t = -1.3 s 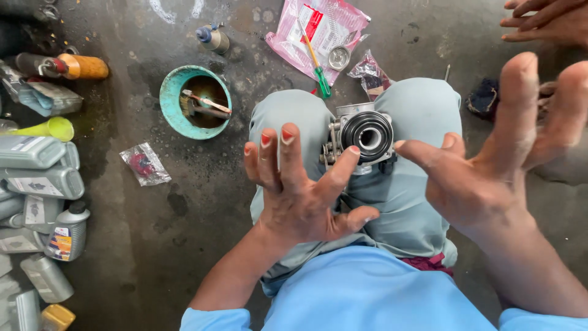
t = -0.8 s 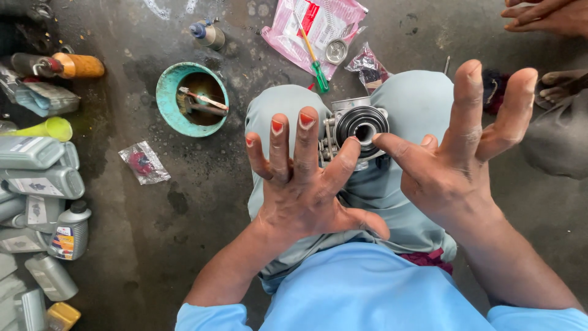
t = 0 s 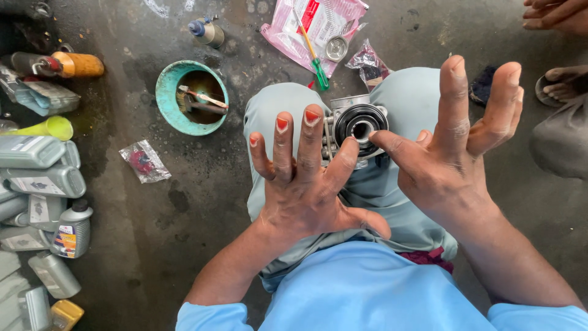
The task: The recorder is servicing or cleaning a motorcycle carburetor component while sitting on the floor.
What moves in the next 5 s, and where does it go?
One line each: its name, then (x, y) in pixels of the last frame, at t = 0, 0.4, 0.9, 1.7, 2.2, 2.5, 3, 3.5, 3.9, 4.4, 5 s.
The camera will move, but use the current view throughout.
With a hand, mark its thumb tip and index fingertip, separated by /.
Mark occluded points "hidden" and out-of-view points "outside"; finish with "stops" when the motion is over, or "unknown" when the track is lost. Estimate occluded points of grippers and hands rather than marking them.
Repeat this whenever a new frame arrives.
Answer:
left hand: (383, 232)/(349, 141) (382, 232)/(349, 139) (322, 317)/(243, 244) (304, 289)/(231, 214) (319, 265)/(245, 204) (341, 206)/(280, 173) (339, 224)/(270, 177) (359, 221)/(292, 153) (344, 237)/(270, 158) (269, 203)/(251, 161) (280, 194)/(261, 156)
right hand: (425, 135)/(384, 134) (418, 135)/(382, 136) (387, 179)/(405, 132) unknown

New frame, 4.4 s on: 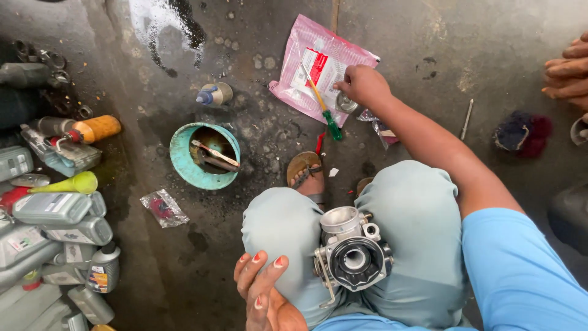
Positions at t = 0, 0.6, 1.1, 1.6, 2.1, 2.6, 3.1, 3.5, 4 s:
round metal carburetor cap: (346, 102) (343, 97) (373, 98) outside outside outside outside outside outside
long metal coil spring: hidden (370, 76) (399, 53) outside outside outside (457, 329) outside outside
left hand: (277, 327)/(258, 286) (288, 313)/(268, 276) outside/(269, 302) outside outside outside outside outside outside
right hand: (337, 88)/(348, 83) (346, 91)/(350, 85) (390, 77)/(397, 76) outside/(587, 245) (570, 269)/(562, 271) (562, 286)/(557, 294) outside outside outside

